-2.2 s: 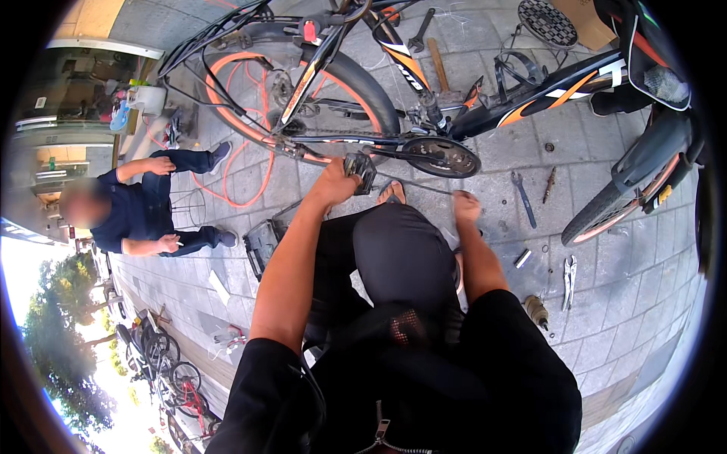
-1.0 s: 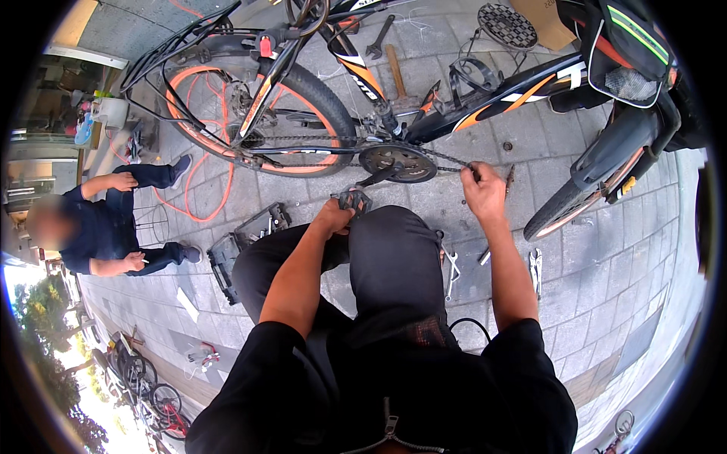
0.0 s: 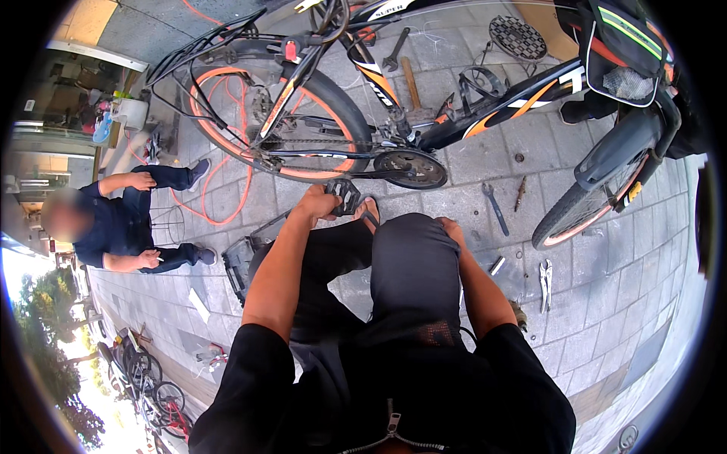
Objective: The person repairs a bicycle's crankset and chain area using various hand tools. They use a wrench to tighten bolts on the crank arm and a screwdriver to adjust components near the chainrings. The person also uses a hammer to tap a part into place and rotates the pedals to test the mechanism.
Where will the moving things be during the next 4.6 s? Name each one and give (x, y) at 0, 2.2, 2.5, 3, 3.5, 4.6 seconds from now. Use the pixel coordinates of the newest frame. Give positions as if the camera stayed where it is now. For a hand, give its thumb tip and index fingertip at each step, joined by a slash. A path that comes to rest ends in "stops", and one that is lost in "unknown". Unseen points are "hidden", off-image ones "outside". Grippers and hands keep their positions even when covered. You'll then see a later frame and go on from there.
black pedal and crank arm: (343, 196) (385, 215) stops
left hand: (341, 199)/(339, 195) (386, 122)/(385, 109) (385, 125)/(387, 121) (387, 136)/(386, 127) (374, 139)/(372, 126) (385, 145)/(380, 134)
right hand: (431, 226)/(434, 221) (479, 86)/(492, 66) (479, 87)/(493, 66) (479, 98)/(490, 68) (489, 237)/(494, 238) (430, 155)/(426, 146)

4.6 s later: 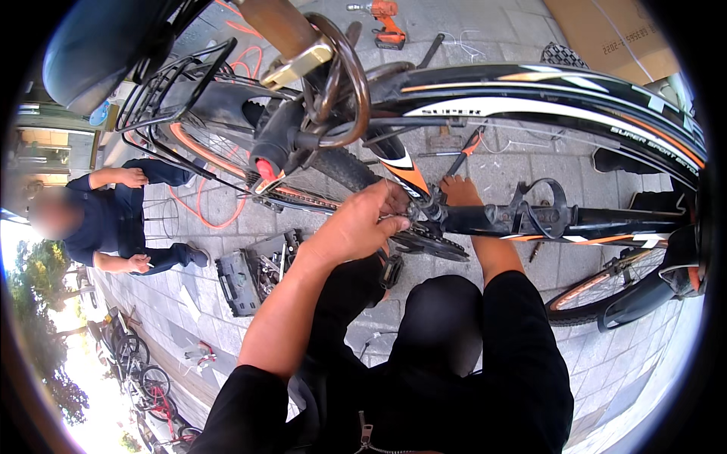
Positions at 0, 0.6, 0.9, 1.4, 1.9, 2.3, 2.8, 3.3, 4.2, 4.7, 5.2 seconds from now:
large adjustable wrench with orange and black handle: (466, 153) (482, 161) (503, 175) (522, 218) (554, 329) (457, 304) (443, 257) (436, 274) (430, 284) (445, 275) (460, 298)
left hand: (404, 223)/(399, 205) (399, 226)/(399, 200) (400, 226)/(402, 205) (392, 223)/(404, 199) (408, 217)/(414, 191) (418, 211)/(421, 186) (415, 216)/(418, 195) (413, 215)/(416, 195) (418, 215)/(420, 193) (418, 214)/(421, 194) (411, 213)/(418, 192)
right hand: (447, 196)/(444, 184) (456, 192)/(456, 188) (474, 203)/(475, 198) (486, 233)/(485, 228) (571, 342)/(582, 345) (481, 283)/(481, 276) (454, 241)/(457, 240) (452, 242)/(457, 238) (451, 271)/(453, 257) (456, 253)/(460, 258) (490, 313)/(495, 291)

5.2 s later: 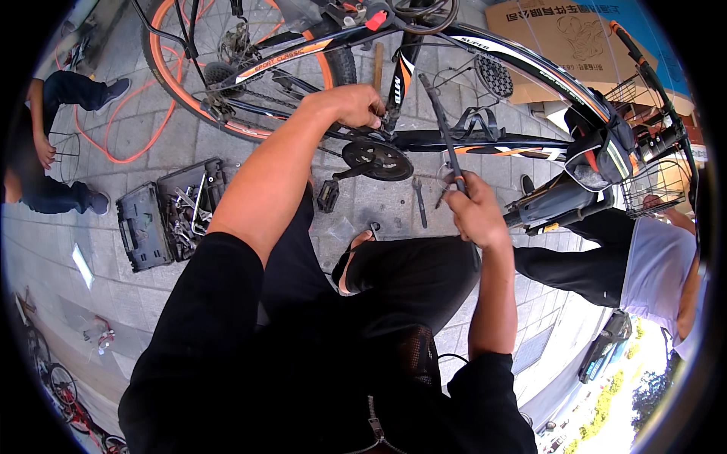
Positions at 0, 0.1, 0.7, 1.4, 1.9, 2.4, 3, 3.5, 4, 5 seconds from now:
black pedal and crank arm: (327, 195) (327, 195) (327, 195) (329, 195) (319, 190) (336, 145) (359, 218) (423, 169) (325, 196) (334, 196)
large adjustable wrench with orange and black handle: (452, 161) (472, 173) (430, 229) hidden hidden hidden hidden (399, 242) stops
left hand: (378, 126)/(382, 115) (373, 125)/(380, 115) (368, 109)/(371, 100) (332, 44)/(297, 36) (331, 44)/(302, 39) (334, 41)/(306, 38) (336, 37)/(306, 37) (333, 39)/(306, 38) (339, 38)/(314, 37) (364, 74)/(357, 55)
right hand: (455, 195)/(453, 184) (475, 217)/(475, 202) (438, 275)/(438, 265) (315, 195)/(333, 204) (311, 187)/(324, 189) (337, 138)/(335, 137) (349, 208)/(355, 212) (420, 164)/(414, 167) (322, 190)/(330, 198) (479, 348)/(493, 340)

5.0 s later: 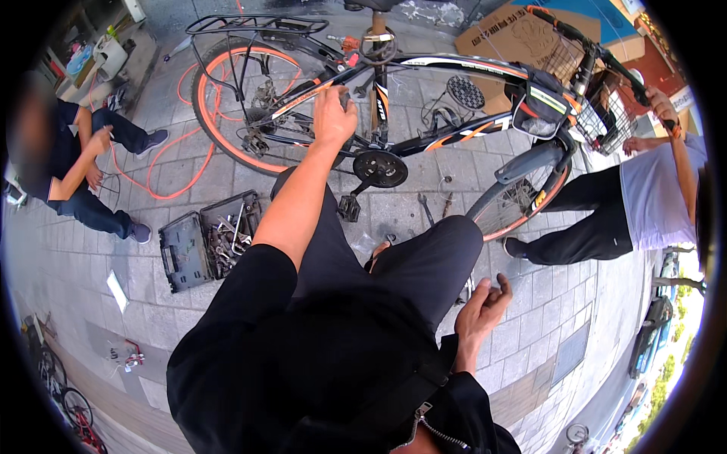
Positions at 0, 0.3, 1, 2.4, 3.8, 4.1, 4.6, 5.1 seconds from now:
black pedal and crank arm: (349, 209) (349, 209) (349, 209) (349, 209) (429, 205) (432, 182) (431, 188) (432, 190)
silver L-shaped hex key: hidden hidden (393, 275) hidden (502, 184) (473, 184) (464, 165) (421, 167)
left hand: (350, 103)/(343, 92) (346, 133)/(344, 121) (335, 159)/(336, 150) (362, 184)/(357, 176) (438, 205)/(433, 211) (445, 194)/(436, 200) (442, 202)/(431, 198) (441, 204)/(425, 197)
right hand: (487, 283)/(501, 277) (494, 237)/(496, 237) (404, 290)/(405, 291) (574, 142)/(565, 132) (507, 204)/(506, 205) (484, 202)/(485, 204) (476, 180)/(478, 183) (442, 175)/(445, 177)

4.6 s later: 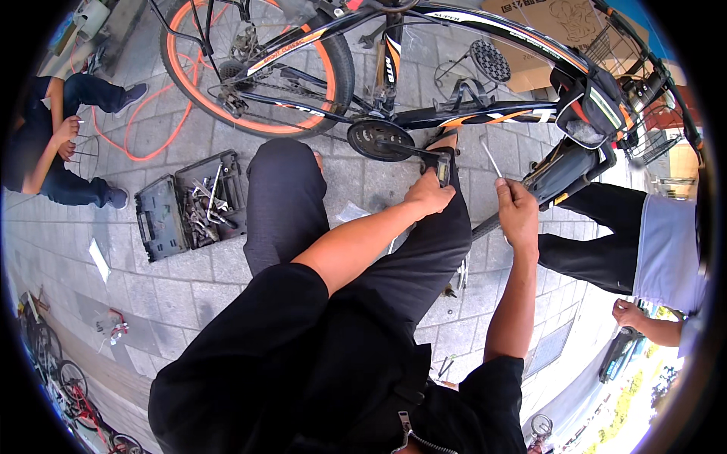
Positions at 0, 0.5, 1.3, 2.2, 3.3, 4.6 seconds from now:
black pedal and crank arm: (443, 171) (444, 175) (432, 185) (441, 186) (440, 188) (440, 198)
silver L-shaped hex key: (492, 160) (438, 151) hidden (401, 156) (396, 156) (393, 163)
left hand: (453, 191)/(441, 182) (452, 195)/(435, 181) (452, 200)/(440, 192) (385, 152)/(396, 161) (424, 159)/(428, 163) (421, 174)/(424, 180)
right hand: (502, 182)/(503, 183) (462, 166)/(465, 168) (416, 163)/(426, 166) (421, 161)/(433, 156) (426, 171)/(434, 159) (422, 179)/(431, 168)

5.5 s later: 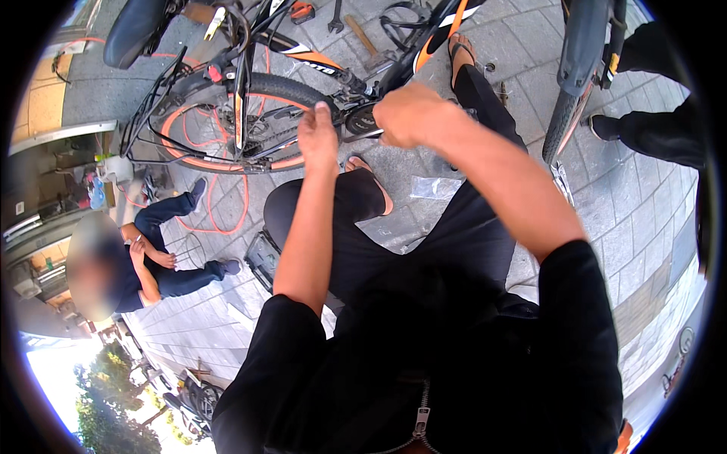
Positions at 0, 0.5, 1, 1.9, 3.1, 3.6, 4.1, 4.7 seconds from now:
silver L-shaped hex key: (480, 131) (539, 136) (506, 211) (517, 246) hidden hidden hidden hidden
yellow-handled screwdriver: hidden hidden (557, 352) (586, 315) (288, 69) (280, 68) (280, 70) (288, 63)
left hand: (323, 104)/(330, 113) (336, 89)/(342, 92) (326, 89)/(329, 92) (315, 80)/(319, 79) (358, 89)/(367, 84) (359, 86)/(366, 81) (361, 87)/(367, 80) (361, 88)/(370, 86)
right hand: (386, 141)/(398, 128) (518, 157)/(511, 187) (503, 229)/(505, 241) (575, 322)/(581, 319) (310, 36)/(347, 20) (295, 41)/(328, 26) (290, 42)/(323, 24) (305, 48)/(311, 25)

